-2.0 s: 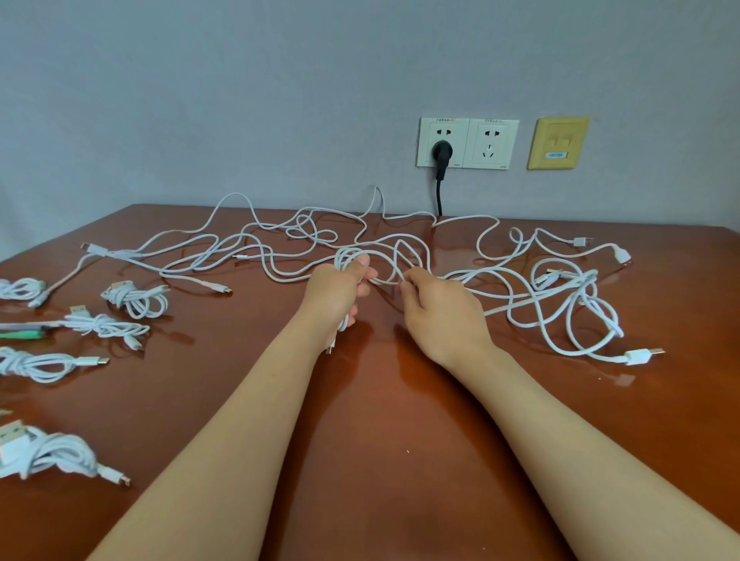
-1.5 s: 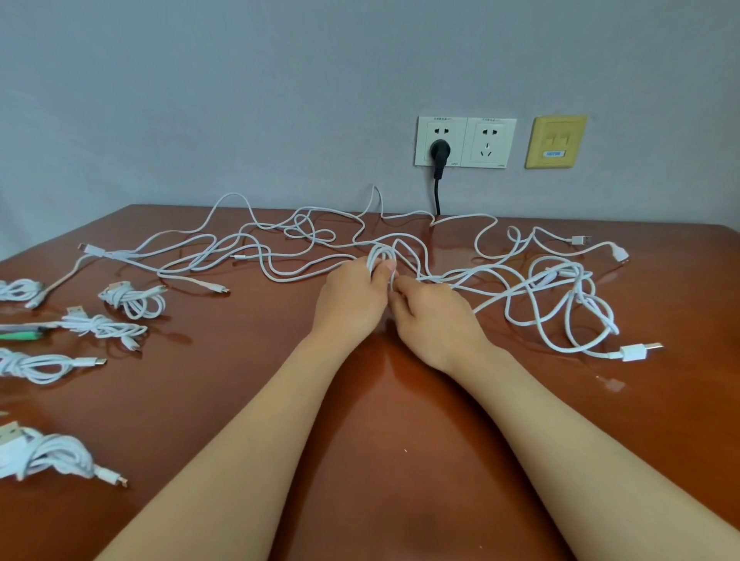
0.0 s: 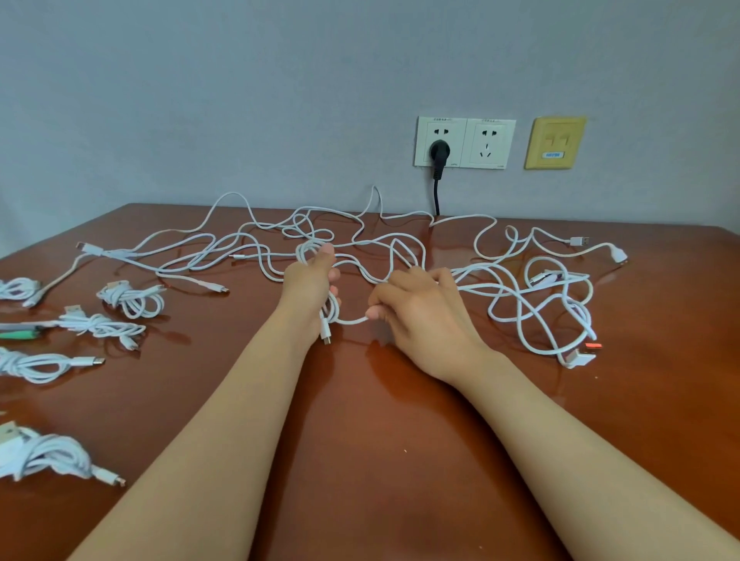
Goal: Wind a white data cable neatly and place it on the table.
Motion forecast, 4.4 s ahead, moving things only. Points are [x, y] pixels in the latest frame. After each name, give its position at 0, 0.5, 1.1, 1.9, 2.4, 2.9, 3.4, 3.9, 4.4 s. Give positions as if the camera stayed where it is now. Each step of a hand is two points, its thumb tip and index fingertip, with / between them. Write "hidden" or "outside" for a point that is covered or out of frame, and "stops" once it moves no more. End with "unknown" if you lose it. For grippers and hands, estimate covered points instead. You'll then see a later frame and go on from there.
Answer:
white data cable with orange USB insert: [325, 289] [366, 303] [380, 296] [356, 279] [367, 274] [356, 273] [329, 275] [308, 266] [303, 275]
left hand: [333, 244]/[339, 264] [390, 253]/[387, 316] [425, 294]/[388, 313] [366, 246]/[388, 274] [394, 249]/[404, 274] [369, 247]/[379, 275] [320, 223]/[334, 244] [290, 216]/[310, 235] [276, 224]/[296, 242]
right hand: [370, 302]/[376, 314] [357, 312]/[394, 287] [401, 286]/[401, 286] [423, 263]/[420, 280] [389, 284]/[383, 282] [374, 292]/[367, 264] [366, 297]/[376, 291] [372, 299]/[382, 301] [419, 315]/[397, 241]

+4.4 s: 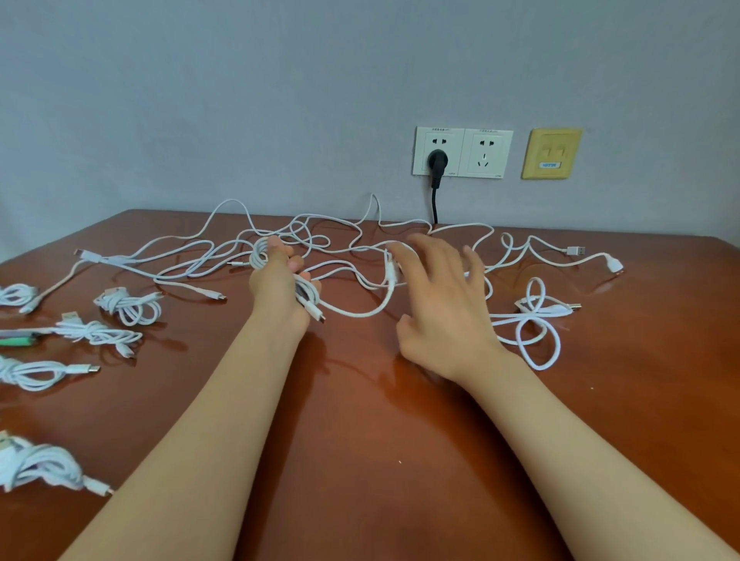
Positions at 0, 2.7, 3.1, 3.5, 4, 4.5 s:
white data cable with orange USB insert: [301, 283] [416, 315] [444, 308] [446, 313] [447, 299] [448, 279]
right hand: [416, 324]/[394, 251] [423, 238]/[444, 303] [464, 242]/[472, 290] [471, 236]/[481, 287] [479, 241]/[473, 290] [440, 264]/[458, 287]

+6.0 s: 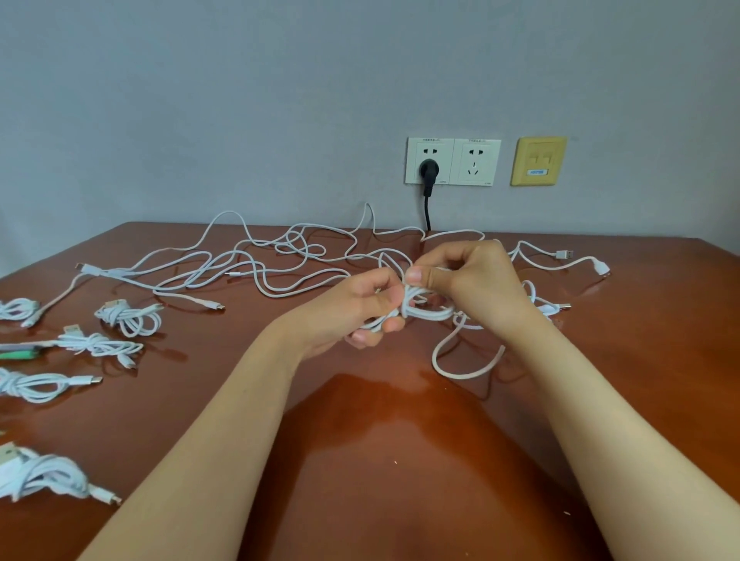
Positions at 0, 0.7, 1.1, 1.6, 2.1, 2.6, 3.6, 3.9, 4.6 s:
white data cable with orange USB insert: [414, 303] [391, 257] [384, 250] [396, 258] [397, 275] [395, 284] [372, 301] [382, 299] [394, 287]
left hand: [407, 286]/[408, 299] [384, 243]/[386, 261] [370, 240]/[382, 254] [391, 250]/[396, 253] [410, 278]/[414, 262] [409, 283]/[402, 261] [368, 247]/[383, 272] [391, 263]/[395, 278] [393, 258]/[403, 261]
right hand: [399, 271]/[409, 271] [398, 272]/[387, 276] [392, 278]/[388, 255] [393, 271]/[397, 288] [402, 271]/[400, 275] [400, 271]/[405, 278] [366, 296]/[376, 293] [394, 283]/[387, 296] [380, 287]/[386, 271]

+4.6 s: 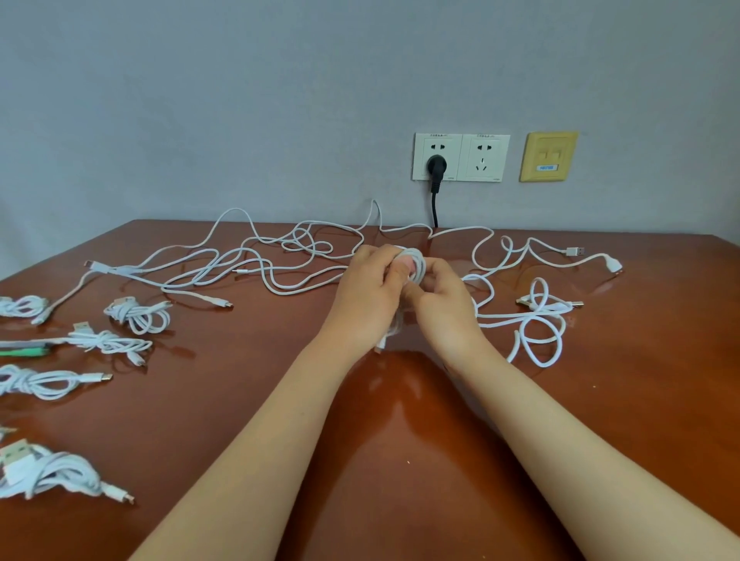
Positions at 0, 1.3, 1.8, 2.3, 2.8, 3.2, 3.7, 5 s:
white data cable with orange USB insert: [406, 285] [418, 301] [384, 285] [367, 320] [241, 370] [104, 429] [135, 424] [135, 424]
long white data cable: [491, 318] [491, 318] [491, 318] [491, 318] [491, 318] [491, 318] [491, 318] [440, 311]
left hand: [405, 255]/[414, 258] [409, 264]/[419, 267] [357, 260]/[367, 258] [346, 304]/[362, 292] [215, 333]/[244, 322] [120, 362]/[134, 356] [217, 316]/[229, 313] [406, 309]/[401, 278]
right hand: [391, 284]/[398, 268] [401, 282]/[424, 281] [381, 282]/[385, 280] [364, 332]/[375, 305] [268, 389]/[263, 357] [133, 445]/[149, 411] [276, 364]/[250, 365] [459, 332]/[428, 308]

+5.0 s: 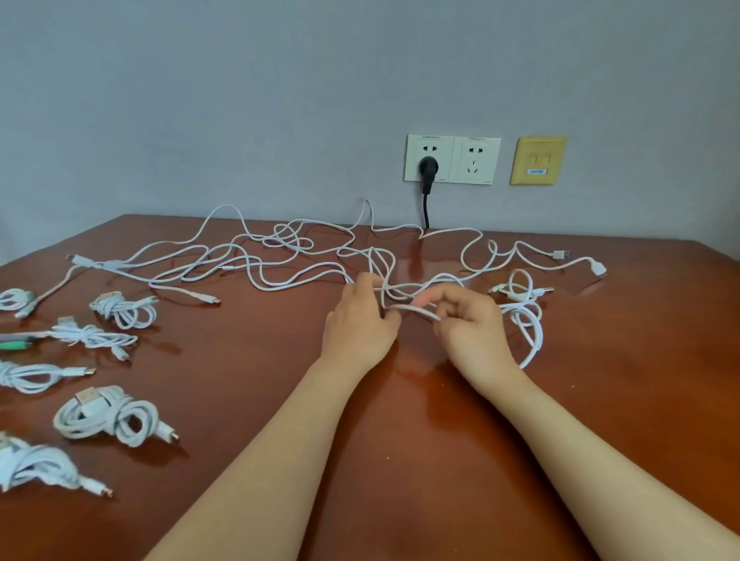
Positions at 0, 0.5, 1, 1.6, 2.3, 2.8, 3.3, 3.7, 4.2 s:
long white data cable: [422, 310] [464, 330] [437, 317] [463, 275] [457, 320] [440, 265] [469, 292] [464, 256] [485, 262]
left hand: [393, 308]/[388, 277] [458, 373]/[467, 378] [375, 310]/[386, 294] [413, 318]/[409, 333] [389, 326]/[426, 315] [379, 289]/[389, 286] [398, 300]/[410, 312] [384, 292]/[392, 297] [392, 319]/[402, 333]
right hand: [443, 331]/[413, 307] [431, 305]/[427, 299] [448, 343]/[434, 355] [440, 288]/[444, 280] [415, 298]/[429, 323] [442, 269]/[444, 282] [423, 306]/[424, 299] [469, 244]/[458, 261] [412, 314]/[408, 294]

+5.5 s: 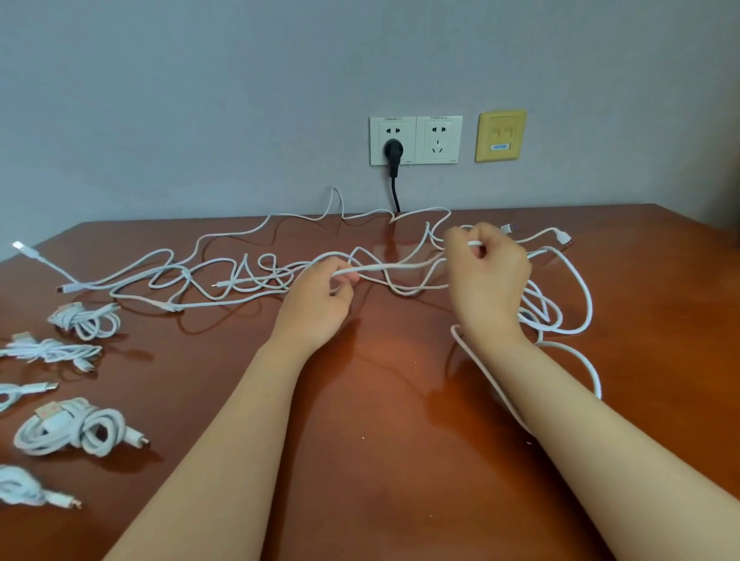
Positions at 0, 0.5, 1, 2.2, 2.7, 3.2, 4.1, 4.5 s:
long white data cable: [451, 254] [486, 299] [525, 296] [517, 299] [499, 305] [498, 305] [498, 302] [508, 296]
left hand: [345, 277]/[360, 276] [373, 291]/[385, 296] [351, 282]/[359, 287] [391, 272]/[414, 293] [338, 257]/[360, 280] [297, 249]/[317, 262] [402, 253]/[415, 295] [388, 255]/[401, 291]
right hand: [456, 230]/[473, 263] [376, 284]/[386, 284] [457, 261]/[441, 222] [436, 230]/[430, 235] [371, 321]/[355, 319] [375, 296]/[373, 300] [356, 312]/[403, 276] [416, 265]/[420, 265]

